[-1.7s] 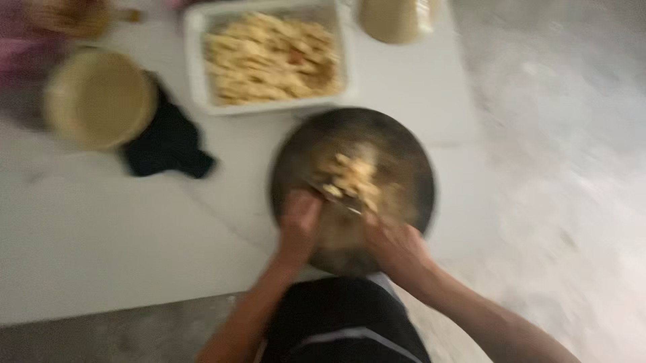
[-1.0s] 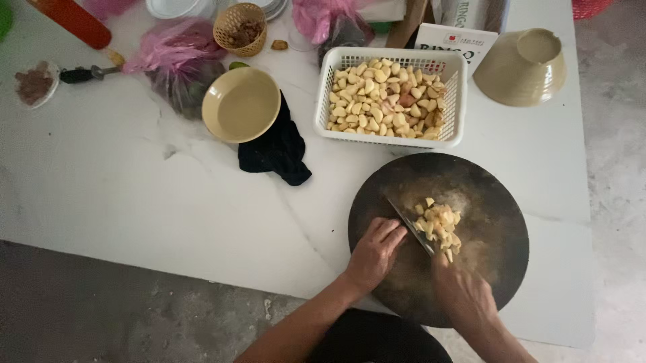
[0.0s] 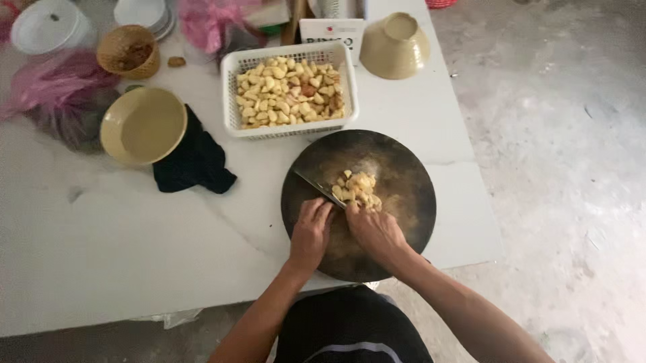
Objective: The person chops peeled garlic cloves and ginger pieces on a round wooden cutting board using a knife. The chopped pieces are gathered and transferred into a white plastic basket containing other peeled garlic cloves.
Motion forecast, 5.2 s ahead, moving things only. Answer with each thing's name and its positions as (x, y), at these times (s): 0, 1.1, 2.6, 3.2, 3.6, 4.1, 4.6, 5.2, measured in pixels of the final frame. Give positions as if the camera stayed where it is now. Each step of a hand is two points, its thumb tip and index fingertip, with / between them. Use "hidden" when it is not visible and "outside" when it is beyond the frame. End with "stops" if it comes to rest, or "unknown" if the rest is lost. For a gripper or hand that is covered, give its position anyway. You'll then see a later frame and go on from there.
kitchen knife with dark blade: (325, 193) (334, 198) (333, 200) (336, 194) (341, 202) stops
right hand: (360, 219)/(359, 207) (369, 227)/(370, 223) (379, 230)/(375, 223) (370, 218)/(370, 214) (380, 228)/(377, 220) (380, 238)/(376, 224) (374, 231)/(374, 223) (373, 227)/(375, 227)

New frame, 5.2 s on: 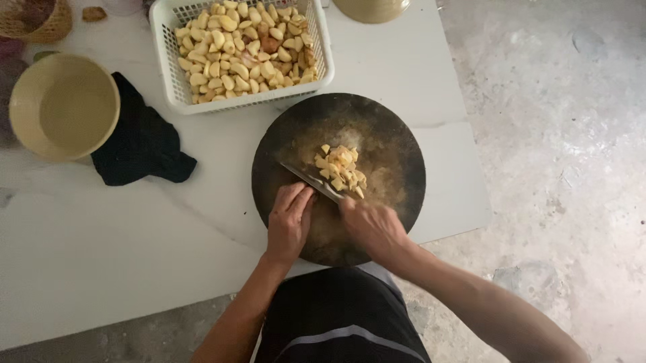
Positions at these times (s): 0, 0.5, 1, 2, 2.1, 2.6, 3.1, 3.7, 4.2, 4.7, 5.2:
kitchen knife with dark blade: (317, 185) (311, 180) (326, 190) (327, 200) (331, 187) (326, 183) (334, 212) (333, 195) (321, 179) (314, 174) (307, 175)
small peeled ginger piece: hidden hidden hidden hidden hidden hidden (265, 176) (311, 183) (316, 183) hidden hidden
left hand: (310, 200)/(310, 190) (305, 203)/(309, 188) (305, 207)/(308, 188) (306, 215)/(306, 203) (308, 206)/(310, 194) (311, 195)/(314, 181) (262, 184)/(256, 179) (312, 196)/(313, 185) (311, 191)/(313, 182) (307, 191)/(308, 179) (307, 193)/(307, 184)
right hand: (357, 211)/(360, 211) (356, 209)/(356, 205) (371, 224)/(369, 218) (355, 221)/(351, 200) (365, 213)/(360, 191) (359, 215)/(361, 207) (365, 229)/(371, 230) (379, 233)/(374, 228) (359, 208)/(361, 206) (354, 204)/(353, 195) (350, 204)/(351, 197)

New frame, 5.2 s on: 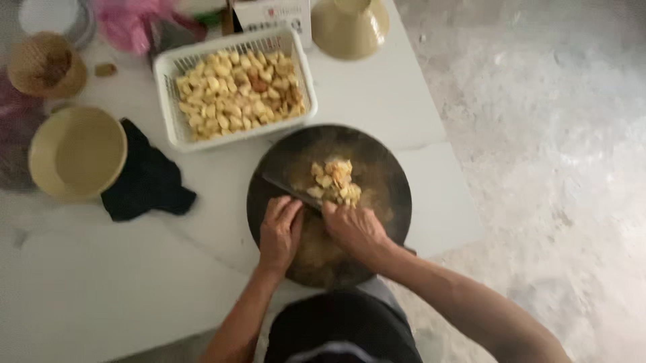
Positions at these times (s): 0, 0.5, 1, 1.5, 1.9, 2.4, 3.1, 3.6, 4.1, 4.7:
kitchen knife with dark blade: (301, 196) (306, 199) (319, 208) (317, 208) (306, 197) (304, 195) (306, 208) (320, 211) (303, 198) (302, 204)
left hand: (300, 212)/(299, 203) (302, 213)/(303, 203) (297, 216)/(303, 203) (294, 215)/(297, 204) (296, 211)/(298, 199) (299, 213)/(300, 204) (276, 211)/(275, 206) (286, 219)/(292, 205) stops
right hand: (343, 220)/(343, 213) (346, 224)/(344, 216) (358, 233)/(361, 231) (359, 232)/(360, 230) (345, 219)/(345, 216) (344, 221)/(340, 213) (349, 225)/(343, 212) (364, 234)/(364, 235) (343, 224)/(342, 220) (342, 232)/(343, 226)

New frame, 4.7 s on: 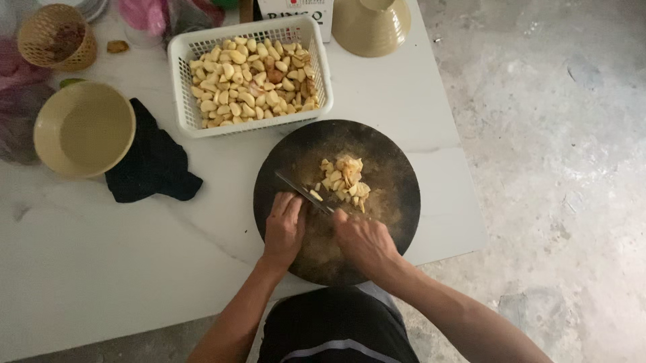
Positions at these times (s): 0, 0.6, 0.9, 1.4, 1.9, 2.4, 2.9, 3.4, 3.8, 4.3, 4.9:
right hand: (350, 229)/(351, 224) (360, 234)/(357, 224) (343, 222)/(343, 217) (351, 232)/(351, 229) (360, 233)/(360, 233) (341, 231)/(343, 225) (361, 238)/(359, 233) (348, 231)/(349, 226) (358, 229)/(357, 228) (357, 232)/(356, 229) (346, 220)/(346, 209)

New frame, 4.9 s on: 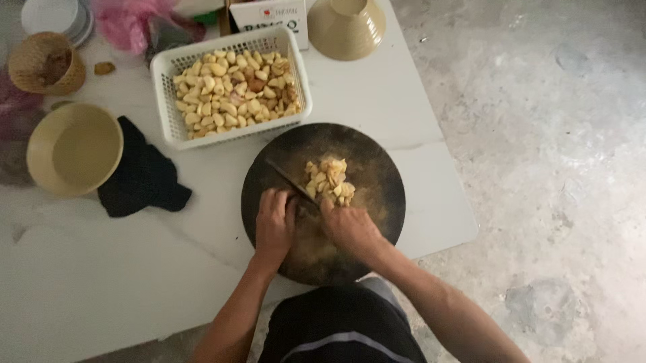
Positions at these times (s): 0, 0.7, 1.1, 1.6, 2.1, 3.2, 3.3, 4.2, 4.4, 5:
kitchen knife with dark blade: (299, 189) (341, 225) (338, 209) (322, 213) (312, 206) (298, 197) (303, 207) (298, 195) (338, 177) (363, 178)
small peeled ginger piece: hidden (288, 185) (308, 202) hidden hidden hidden hidden hidden hidden hidden
left hand: (293, 202)/(291, 196) (284, 193)/(278, 192) (300, 212)/(303, 199) (297, 215)/(298, 208) (299, 216)/(299, 211) (299, 216)/(298, 208) (297, 219)/(297, 208) (301, 214)/(297, 207) (328, 225)/(304, 182) (332, 213)/(319, 154)
right hand: (333, 220)/(333, 210) (362, 252)/(371, 247) (365, 237)/(367, 237) (365, 247)/(360, 234) (351, 226)/(351, 228) (338, 221)/(338, 217) (345, 226)/(343, 219) (333, 222)/(335, 212) (369, 206)/(371, 198) (377, 205)/(386, 208)

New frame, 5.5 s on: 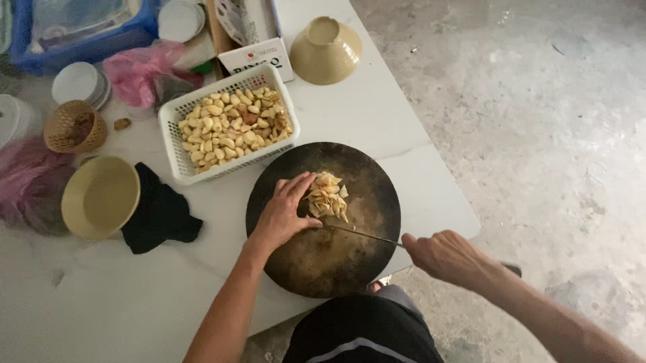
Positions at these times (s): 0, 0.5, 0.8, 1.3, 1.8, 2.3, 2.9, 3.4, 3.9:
kitchen knife with dark blade: (371, 236) (370, 216) (365, 222) (359, 217) (377, 225) (384, 214) (348, 220) (361, 231) (370, 202)
pile of sliced ginger and garlic: (327, 197) (333, 194) (329, 192) (328, 185) (334, 176) (333, 184) (327, 185) (311, 188) (313, 186)
left hand: (320, 229)/(314, 174) (319, 203)/(322, 183) (314, 211)/(315, 188) (306, 202)/(307, 182) (324, 190)/(321, 177) (330, 198)/(333, 164) (305, 199)/(304, 190) (302, 214)/(279, 176) (320, 205)/(304, 164)
right hand: (414, 251)/(422, 251) (410, 235)/(415, 235) (393, 244)/(398, 246) (378, 242)/(385, 235) (391, 252)/(402, 253) (389, 233)/(399, 233) (360, 239)/(368, 239) (380, 257)/(384, 249) (390, 227)/(398, 225)

